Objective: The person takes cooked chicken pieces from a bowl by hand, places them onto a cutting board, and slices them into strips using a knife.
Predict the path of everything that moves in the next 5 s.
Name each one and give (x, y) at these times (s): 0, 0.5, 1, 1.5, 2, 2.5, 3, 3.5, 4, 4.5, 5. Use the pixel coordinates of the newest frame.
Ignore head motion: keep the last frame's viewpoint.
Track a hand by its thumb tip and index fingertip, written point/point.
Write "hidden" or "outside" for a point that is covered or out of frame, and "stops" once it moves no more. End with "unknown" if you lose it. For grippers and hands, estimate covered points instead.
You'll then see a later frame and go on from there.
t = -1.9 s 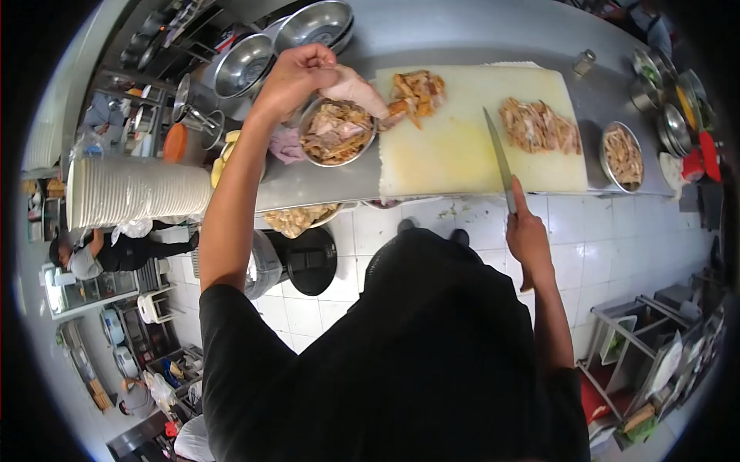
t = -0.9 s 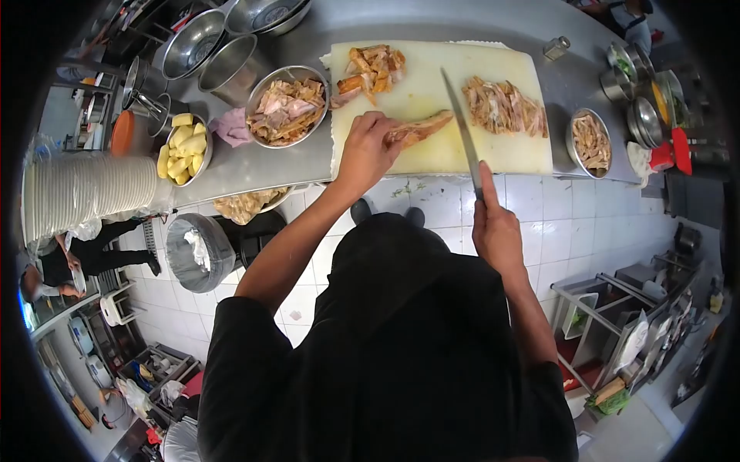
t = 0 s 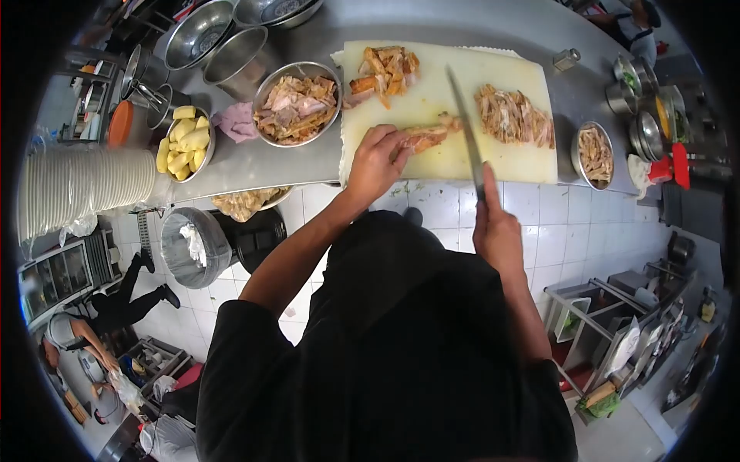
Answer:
orange-handled chef's knife: (475, 159) (466, 159) (462, 160) (439, 183) (489, 185) (458, 146) (440, 134) (442, 131) (444, 137) (434, 137) (424, 127)
long browned chicken piece: (425, 135) (422, 137) (423, 137) (429, 133) (441, 130) (432, 102) (418, 93) (407, 82) (390, 87) (410, 81) (395, 98)
pile of browned chicken chunks: (387, 72) (387, 72) (387, 72) (387, 72) (387, 72) (387, 72) (387, 72) (387, 72) (387, 72) (397, 60) (400, 55)
left hand: (406, 147)/(405, 133) (404, 148)/(403, 138) (403, 148)/(402, 138) (407, 152)/(403, 135) (429, 153)/(424, 110) (423, 121)/(429, 86) (410, 114)/(416, 92) (408, 117)/(408, 97) (365, 89)/(354, 69) (418, 99)/(392, 38) (416, 87)/(415, 46)
right hand: (482, 207)/(491, 165) (472, 213)/(483, 170) (467, 212)/(476, 172) (459, 232)/(454, 185) (492, 225)/(502, 184) (463, 185)/(469, 140) (438, 176)/(453, 134) (442, 155)/(452, 116) (444, 162)/(455, 127) (428, 161)/(440, 125) (416, 141)/(432, 106)

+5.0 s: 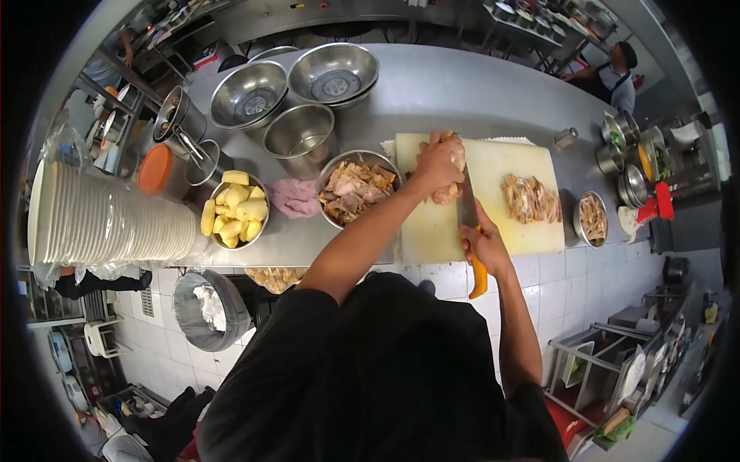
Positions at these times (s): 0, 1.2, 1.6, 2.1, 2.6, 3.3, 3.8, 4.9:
orange-handled chef's knife: (468, 216) (498, 194) (485, 218) (483, 241) (461, 238) (430, 117) (486, 232) (517, 257)
long browned chicken piece: (445, 192) (445, 192) (448, 193) (445, 193) (448, 180) (340, 83) (340, 84) hidden
pile of browned chicken chunks: (445, 150) (335, 82) stops
small pinkish chicken scrap: (413, 191) (413, 191) (413, 191) (413, 191) (413, 191) (413, 191) (415, 147) (496, 204)
left hand: (458, 180)/(456, 142) (427, 182)/(432, 137) (439, 205)/(443, 146) (457, 189)/(443, 161) (460, 185)/(452, 166) (350, 58)/(339, 57) (412, 155)/(418, 145) (486, 205)/(485, 199)
right hand: (463, 229)/(472, 197) (496, 209)/(503, 178) (490, 241)/(493, 211) (482, 266)/(487, 237) (462, 262)/(464, 229) (425, 129)/(430, 97) (481, 252)/(490, 227) (517, 290)/(527, 258)

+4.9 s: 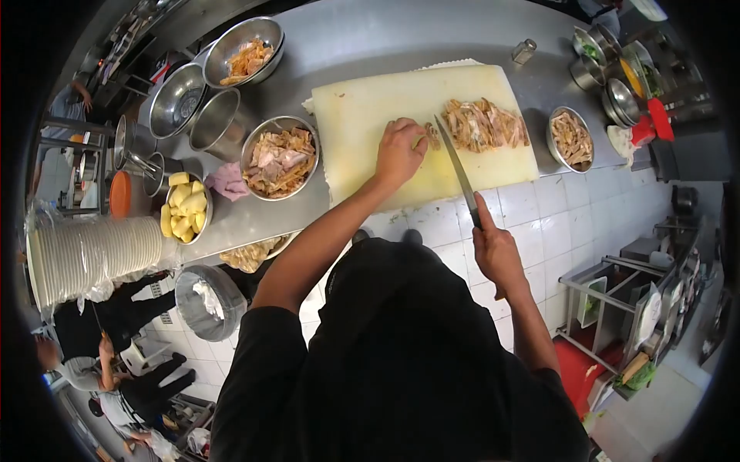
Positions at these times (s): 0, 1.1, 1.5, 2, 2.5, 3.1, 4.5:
orange-handled chef's knife: (468, 194) (474, 187) (469, 185) (454, 188) (454, 187) (454, 191) (473, 193)
small pinkish chicken scrap: (430, 136) (451, 127) hidden hidden hidden hidden hidden
short brown chicken piece: hidden hidden hidden hidden hidden (270, 133) (435, 164)
left hand: (423, 140)/(421, 133) (427, 134)/(428, 130) (386, 147)/(384, 135) (277, 150)/(271, 134) (307, 143)/(301, 136) (265, 122)/(258, 123) (436, 179)/(436, 166)
right hand: (477, 232)/(481, 193) (484, 221)/(485, 180) (484, 220)/(480, 182) (470, 222)/(465, 184) (465, 225)/(464, 187) (465, 226)/(466, 185) (484, 224)/(483, 183)

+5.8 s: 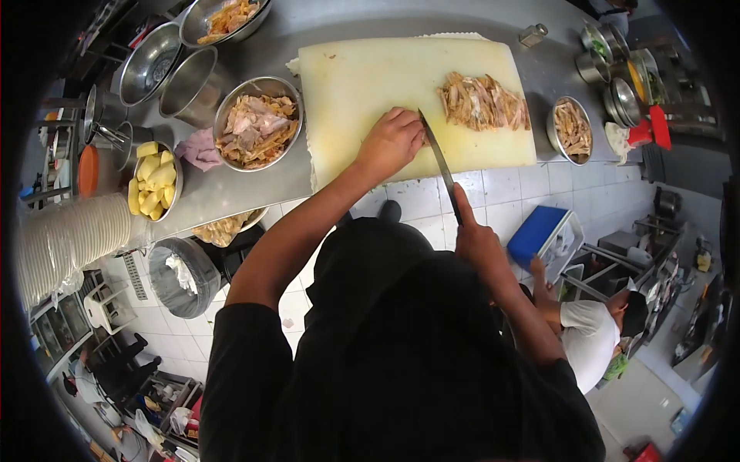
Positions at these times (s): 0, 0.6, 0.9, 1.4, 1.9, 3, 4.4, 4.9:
orange-handled chef's knife: (449, 185) (450, 179) (460, 170) (444, 184) (439, 173) (437, 156) (436, 170) (434, 167)
short brown chicken piece: (419, 134) (421, 131) (411, 128) (412, 132) (408, 128) (403, 133) hidden hidden
left hand: (418, 131)/(419, 129) (417, 133)/(420, 129) (400, 134)/(400, 129) (411, 138)/(412, 129) (389, 134)/(388, 128) (399, 152)/(402, 141) (239, 76)/(234, 68) (214, 95)/(211, 79)
right hand: (464, 234)/(462, 184) (460, 211)/(459, 168) (470, 214)/(480, 168) (454, 219)/(456, 176) (447, 217)/(448, 174) (445, 199)/(452, 155) (450, 209)/(451, 167) (446, 215)/(456, 162)

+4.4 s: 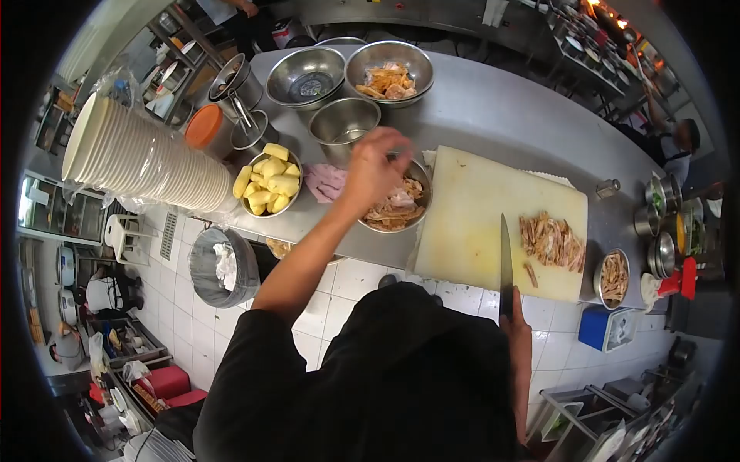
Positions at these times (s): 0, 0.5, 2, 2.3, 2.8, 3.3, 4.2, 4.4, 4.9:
orange-handled chef's knife: (506, 286) (505, 283) (504, 280) (507, 282) (521, 290) (523, 297) (545, 307) (523, 300) (515, 301)
flat pale chicken piece: hidden (380, 181) (378, 162) (403, 169) (484, 214) (469, 208) (469, 208) (469, 208) (468, 221)
small brown chicken strip: hidden hidden hidden hidden (475, 242) (474, 245) (522, 227) stops
left hand: (406, 152)/(404, 143) (375, 153)/(378, 137) (367, 151)/(363, 144) (391, 156)/(388, 150) (475, 213)/(479, 204) (472, 238)/(478, 221) (470, 237)/(476, 223) (449, 201)/(448, 182) (466, 214)/(455, 202)
right hand: (505, 319)/(518, 288) (500, 323)/(522, 285) (505, 321)/(513, 292) (508, 320)/(517, 292) (520, 326)/(531, 299) (520, 334)/(533, 304) (533, 352)/(551, 327) (520, 341)/(536, 313) (512, 341)/(526, 312)

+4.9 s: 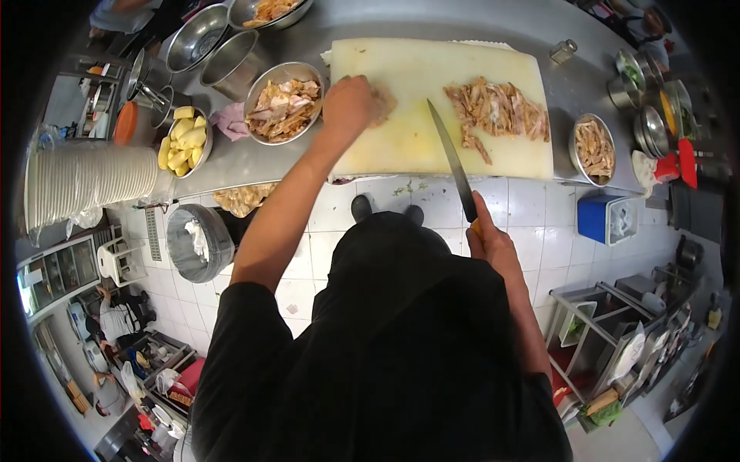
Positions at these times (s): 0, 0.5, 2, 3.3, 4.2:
orange-handled chef's knife: (461, 182) (455, 173) (446, 126) (458, 147) (454, 159)
flat pale chicken piece: (377, 104) (420, 137) (421, 126) stops
left hand: (375, 98)/(362, 90) (418, 157)/(416, 138) (381, 96)/(385, 87) (372, 171)/(371, 158) (363, 176)/(367, 172)
right hand: (472, 233)/(479, 194) (460, 221)/(470, 182) (449, 147)/(454, 107) (460, 177)/(471, 135) (455, 185)/(466, 142)

